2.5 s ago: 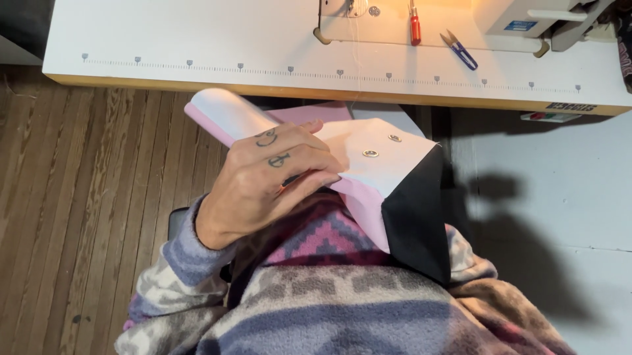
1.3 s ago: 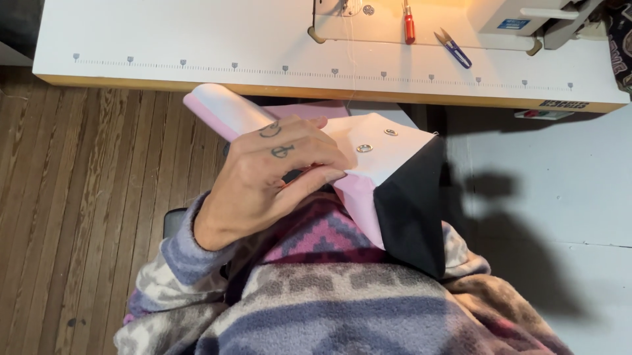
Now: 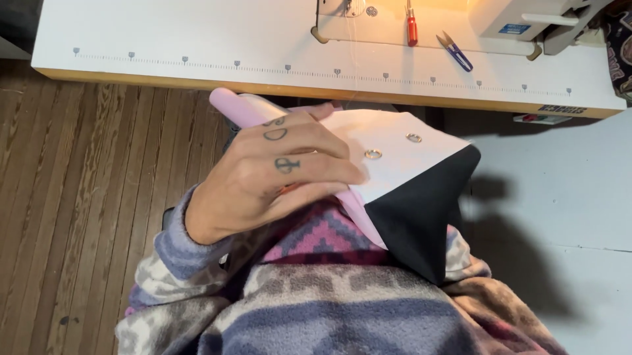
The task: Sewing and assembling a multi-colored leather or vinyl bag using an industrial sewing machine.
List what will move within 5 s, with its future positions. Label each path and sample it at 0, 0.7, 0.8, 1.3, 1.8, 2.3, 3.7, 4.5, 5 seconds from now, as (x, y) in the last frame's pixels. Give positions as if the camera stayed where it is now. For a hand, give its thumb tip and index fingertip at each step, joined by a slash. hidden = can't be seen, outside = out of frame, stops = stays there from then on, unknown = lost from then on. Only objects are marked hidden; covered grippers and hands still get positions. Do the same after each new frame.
pink, white and black vinyl bag: (360, 170) (359, 176) (289, 132) (196, 186) (329, 183) (320, 170) (316, 168) (293, 179) (282, 187)
blue thread snips: (455, 52) (455, 52) (455, 52) (455, 52) (455, 52) (455, 52) (449, 50) (266, 143) (203, 162)
left hand: (347, 201)/(362, 177) (270, 145)/(283, 131) (175, 128)/(194, 119) (320, 191)/(323, 187) (245, 192)/(259, 183) (276, 174)/(263, 156) (180, 134)/(196, 156) (169, 138)/(191, 155) (166, 145)/(188, 163)
right hand: (381, 132)/(382, 129) (438, 120)/(442, 117) (454, 121)/(459, 118) (420, 192)/(450, 150) (473, 198)/(464, 198) (333, 222)/(334, 173) (454, 65)/(465, 43) (304, 152)/(319, 133) (253, 176)/(286, 167)

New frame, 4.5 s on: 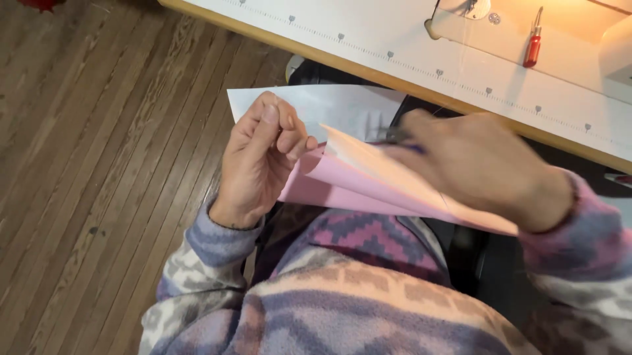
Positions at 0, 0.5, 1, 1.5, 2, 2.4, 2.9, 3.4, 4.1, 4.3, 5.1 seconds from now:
pink, white and black vinyl bag: (360, 173) (343, 176) (345, 178) (358, 164) (358, 164) (377, 171) (380, 161) (376, 164) (370, 158) (365, 154) (361, 162)
blue thread snips: (403, 145) (331, 149) (321, 149) (338, 142) (612, 81) (556, 42) outside (625, 103) outside stops
small red screwdriver: (533, 45) (533, 45) (533, 45) (533, 45) (533, 45) (563, 49) (597, 79) outside stops
left hand: (265, 101)/(281, 124) (260, 108)/(276, 132) (265, 110)/(278, 135) (232, 103)/(244, 125) (138, 75)/(131, 72) (288, 118)/(287, 101) (254, 111)/(259, 97) (291, 118)/(286, 107) (344, 124)/(327, 114) (335, 133)/(321, 121) (314, 142)/(314, 135)
right hand: (394, 152)/(410, 133) (335, 164)/(365, 161) (322, 166)/(359, 161) (342, 153)/(367, 152) (582, 84)/(616, 80) (543, 48)/(550, 47) outside (595, 99)/outside (493, 151)/(511, 120) (451, 120)/(487, 81) (539, 171)/(541, 153)

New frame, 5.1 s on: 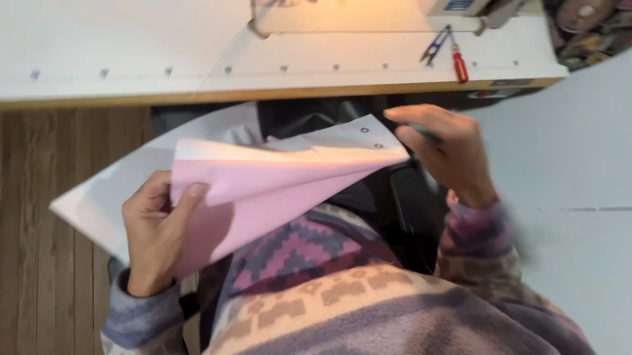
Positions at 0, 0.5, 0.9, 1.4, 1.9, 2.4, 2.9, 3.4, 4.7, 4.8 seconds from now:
pink, white and black vinyl bag: (242, 187) (271, 184) (258, 182) (256, 181) (266, 182) (271, 181) (270, 181) (269, 181) (161, 6) (187, 27)
left hand: (195, 186)/(193, 178) (268, 244)/(254, 231) (258, 209)/(256, 194) (267, 224)/(261, 213) (270, 228)/(263, 204) (261, 221)/(255, 214) (269, 227)/(262, 213) (270, 228)/(265, 215) outside outside
right hand: (396, 130)/(391, 114) (308, 219)/(301, 204) (291, 215)/(285, 201) (281, 220)/(273, 200) (287, 220)/(285, 201) (286, 225)/(288, 206) (293, 221)/(289, 205) (287, 225)/(279, 214) outside outside

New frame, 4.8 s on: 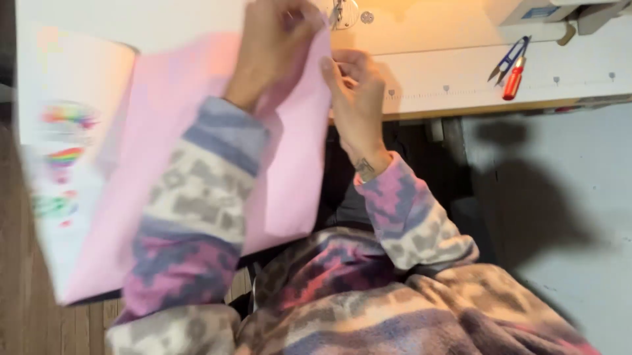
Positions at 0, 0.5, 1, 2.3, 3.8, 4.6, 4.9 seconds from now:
pink, white and black vinyl bag: (183, 163) (205, 134) (213, 120) (205, 147) (194, 161) stops
left hand: (316, 25)/(316, 22) (314, 59)/(308, 58) stops
right hand: (327, 65)/(331, 58) (320, 93)/(323, 69) (321, 94)/(322, 68) (333, 149)/(329, 152) (314, 231)/(305, 250) (320, 230)/(308, 249) (324, 230)/(312, 248)

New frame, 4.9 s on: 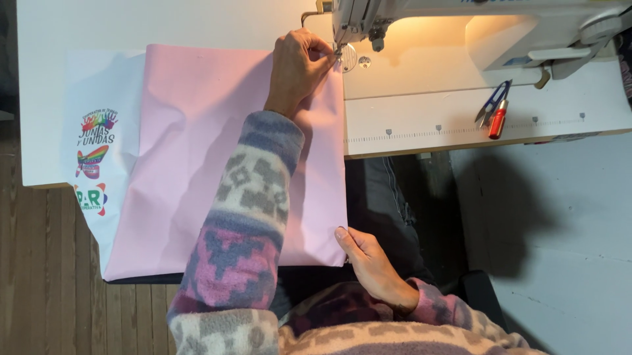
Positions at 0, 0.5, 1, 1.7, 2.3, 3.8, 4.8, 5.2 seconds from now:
pink, white and black vinyl bag: (209, 163) (213, 168) (210, 170) (213, 173) (216, 171) (217, 170) (217, 161) (217, 150)
left hand: (332, 56)/(330, 53) (331, 57)/(328, 55) (330, 56)/(327, 56) (329, 52)/(323, 52) (329, 52)/(322, 53) (328, 107)/(332, 71) (322, 106)/(326, 77) (317, 94)/(326, 62)
right hand: (341, 232)/(329, 248) (343, 230)/(330, 248) (345, 232)/(335, 252) (350, 228)/(334, 245) (353, 225)/(341, 245) (349, 228)/(333, 244) (356, 226)/(339, 236) (361, 216)/(343, 226)

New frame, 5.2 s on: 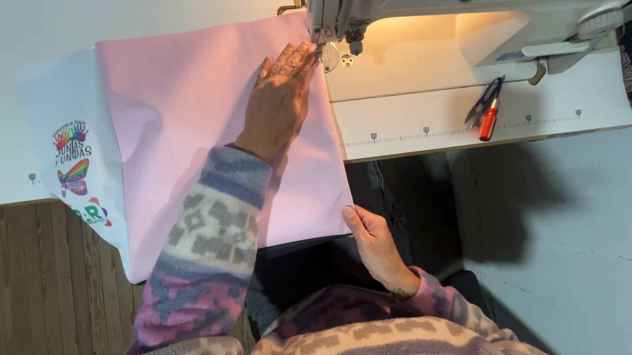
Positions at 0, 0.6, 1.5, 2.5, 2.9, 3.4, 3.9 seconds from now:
pink, white and black vinyl bag: (197, 143) (196, 137) (176, 130) (80, 123) (45, 94) (36, 147) (36, 139)
left hand: (302, 84)/(311, 48) (299, 75)/(310, 46) (291, 66)/(307, 42) (172, 73)/(186, 52) (142, 36)/(155, 16) (168, 96)/(140, 69) (125, 109)/(128, 101)
right hand: (348, 210)/(331, 219) (348, 204)/(331, 211) (312, 209)/(298, 217) (235, 234)/(232, 233) (237, 201)/(234, 199) (409, 138)/(414, 135) (146, 106)/(137, 48)

